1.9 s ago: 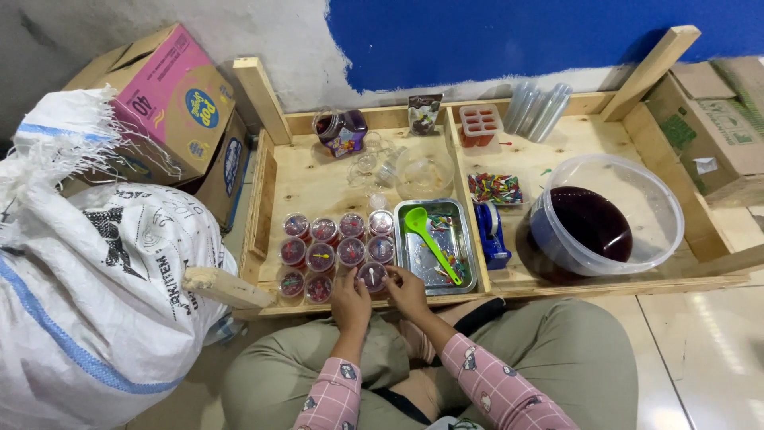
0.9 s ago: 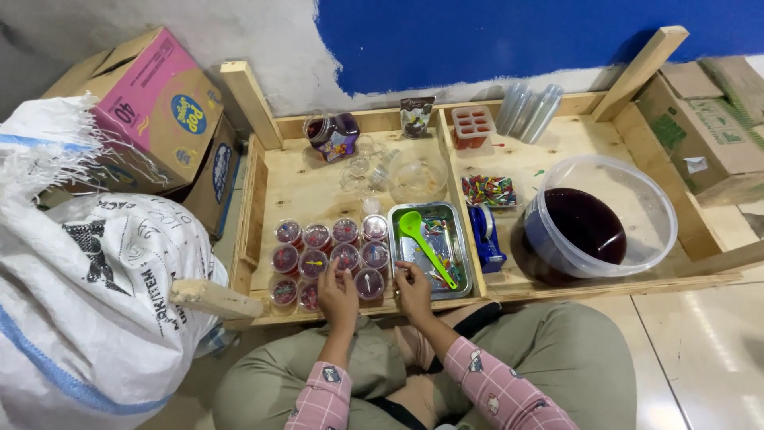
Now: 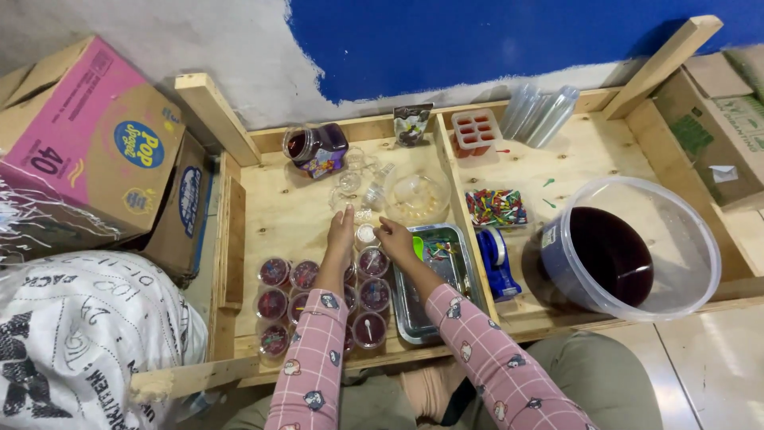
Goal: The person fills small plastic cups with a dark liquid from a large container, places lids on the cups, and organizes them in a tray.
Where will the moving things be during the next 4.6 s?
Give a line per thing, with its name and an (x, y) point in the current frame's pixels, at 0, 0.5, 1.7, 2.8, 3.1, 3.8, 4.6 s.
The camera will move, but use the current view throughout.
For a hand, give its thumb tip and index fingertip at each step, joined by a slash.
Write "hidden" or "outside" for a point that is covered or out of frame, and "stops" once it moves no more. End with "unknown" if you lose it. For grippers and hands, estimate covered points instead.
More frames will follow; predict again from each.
small clear plastic cup: hidden (368, 224) (413, 286) (425, 309) (425, 306) (485, 299) (501, 296)
green plastic ladle: (418, 248) (418, 248) (418, 248) (413, 264) (414, 261) (537, 233) (587, 234)
left hand: (350, 205)/(341, 213) (354, 202)/(345, 205) (432, 299)/(400, 273) (441, 320)/(413, 296) (439, 317)/(409, 294) (510, 311)/(474, 282) (522, 312)/(487, 280)
right hand: (373, 231)/(380, 220) (380, 218)/(383, 206) (433, 286)/(430, 269) (446, 304)/(454, 303) (443, 299)/(455, 295) (622, 282)/(618, 280) (600, 265)/(604, 249)

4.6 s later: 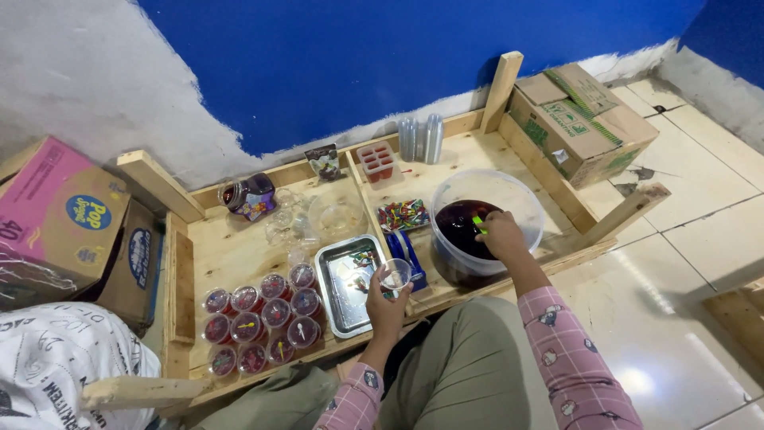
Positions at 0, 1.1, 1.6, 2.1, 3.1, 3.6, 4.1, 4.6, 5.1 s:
small clear plastic cup: (395, 276) (390, 268) (382, 271) (384, 272) (380, 273) (381, 273) (378, 274) (379, 274) (367, 276)
green plastic ladle: (479, 223) (481, 224) (479, 243) (478, 214) (468, 230) (473, 236) (477, 242) (488, 228) (494, 225)
left hand: (411, 284)/(383, 266) (408, 275)/(379, 257) (402, 277)/(372, 260) (403, 277)/(375, 260) (399, 279)/(371, 262) (401, 280)/(370, 262) (397, 281)/(368, 263) (399, 280)/(368, 263) (384, 282)/(356, 265)
right hand: (477, 240)/(478, 228) (477, 239)/(478, 228) (475, 231)/(484, 242) (480, 226)/(481, 218) (481, 222)/(477, 219) (482, 235)/(485, 230) (480, 223)/(480, 235) (522, 204)/(508, 219) (549, 211)/(527, 221)

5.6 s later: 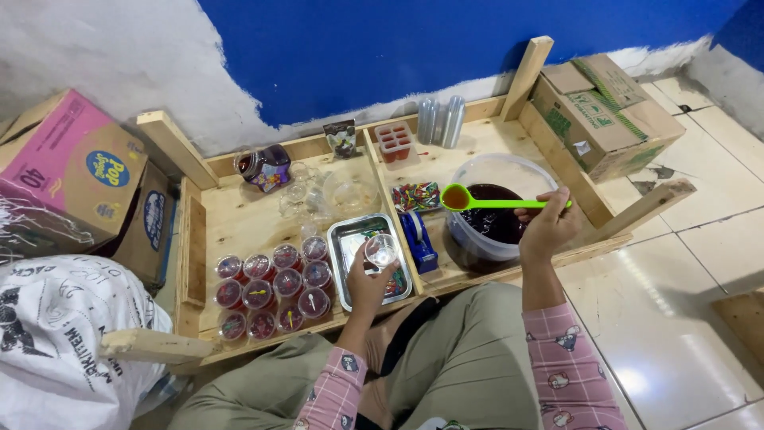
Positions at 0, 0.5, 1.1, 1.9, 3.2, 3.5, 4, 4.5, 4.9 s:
green plastic ladle: (498, 203) (428, 225) (412, 237) (450, 225) (517, 211) (507, 205) (433, 230) (406, 247) (400, 253)
right hand: (567, 190)/(542, 202) (489, 212)/(465, 226) (451, 249)/(439, 253) (518, 215)/(494, 220) (570, 202)/(550, 209) (565, 199)/(542, 207) (484, 225)/(464, 237) (441, 275)/(432, 274) (421, 296)/(416, 287)

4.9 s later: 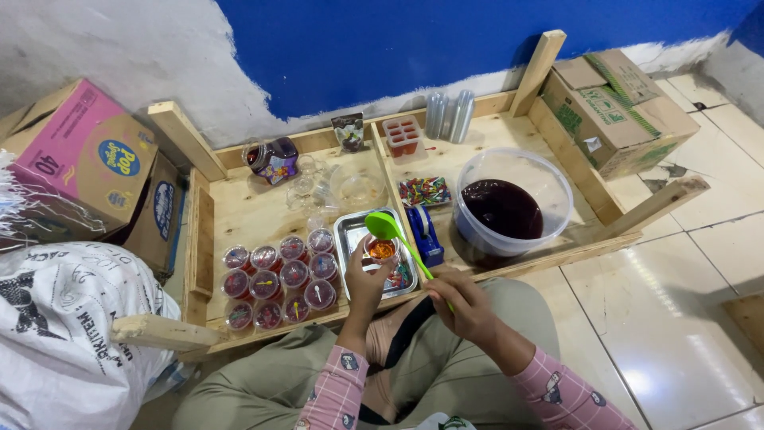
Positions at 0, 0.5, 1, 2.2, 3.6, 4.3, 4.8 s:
green plastic ladle: (408, 247) (474, 207) (506, 219) (464, 214) (416, 244) (505, 204) (513, 215)
right hand: (428, 290)/(423, 280) (532, 214)/(512, 216) (514, 214)/(516, 216) (527, 207)/(506, 216) (446, 281)/(441, 275) (514, 205)/(516, 208) (557, 205)/(541, 212)

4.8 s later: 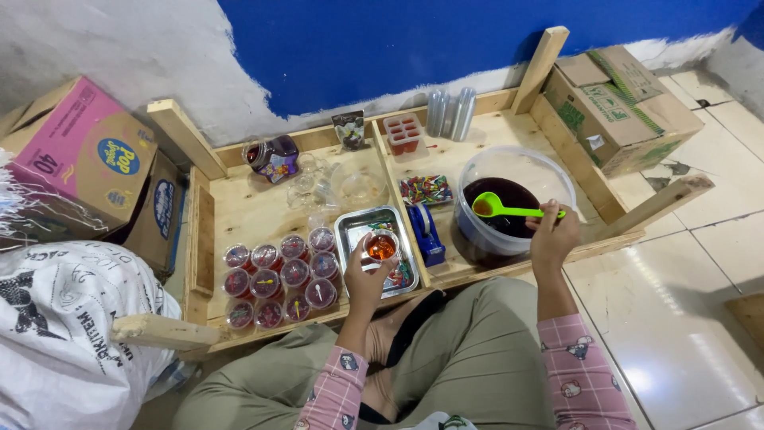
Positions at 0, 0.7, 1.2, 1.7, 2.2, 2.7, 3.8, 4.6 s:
small clear plastic cup: (381, 246) (380, 246) (383, 246) (382, 247) (382, 245) (381, 245) (368, 263) (368, 264)
green plastic ladle: (514, 211) (528, 201) (517, 202) (441, 230) (425, 234) (412, 244) (376, 229) (365, 231)
left hand: (396, 257)/(367, 233) (397, 258)/(368, 234) (398, 258)/(368, 234) (401, 260)/(371, 234) (400, 258)/(370, 233) (398, 259)/(368, 234) (382, 271)/(358, 253) (375, 274)/(360, 257)
right hand: (559, 202)/(543, 208) (563, 196)/(552, 202) (583, 199)/(558, 207) (490, 231)/(473, 242) (461, 266)/(454, 264) (434, 301)/(432, 285) (397, 247)/(397, 238) (380, 255)/(378, 252)

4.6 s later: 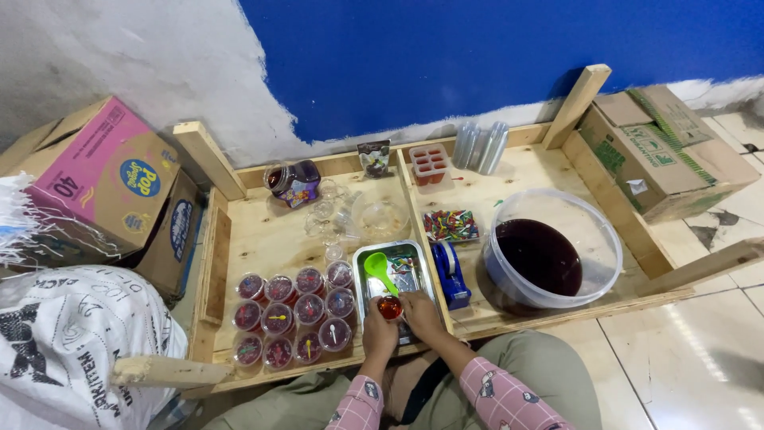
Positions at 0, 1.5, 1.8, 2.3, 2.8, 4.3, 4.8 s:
clear plastic cup lid: hidden (397, 272) (393, 236) hidden hidden (386, 302) (385, 303)
left hand: (396, 319)/(381, 299) (395, 291)/(391, 268) (391, 251)/(388, 230) (386, 252)/(388, 240) (390, 252)/(387, 237) (381, 310)/(374, 296) (380, 310)/(370, 296)
right hand: (402, 300)/(401, 295) (403, 274)/(399, 265) (394, 234)/(394, 228) (395, 213)/(407, 200) (404, 211)/(407, 210) (394, 305)/(395, 291) (393, 303)/(399, 304)

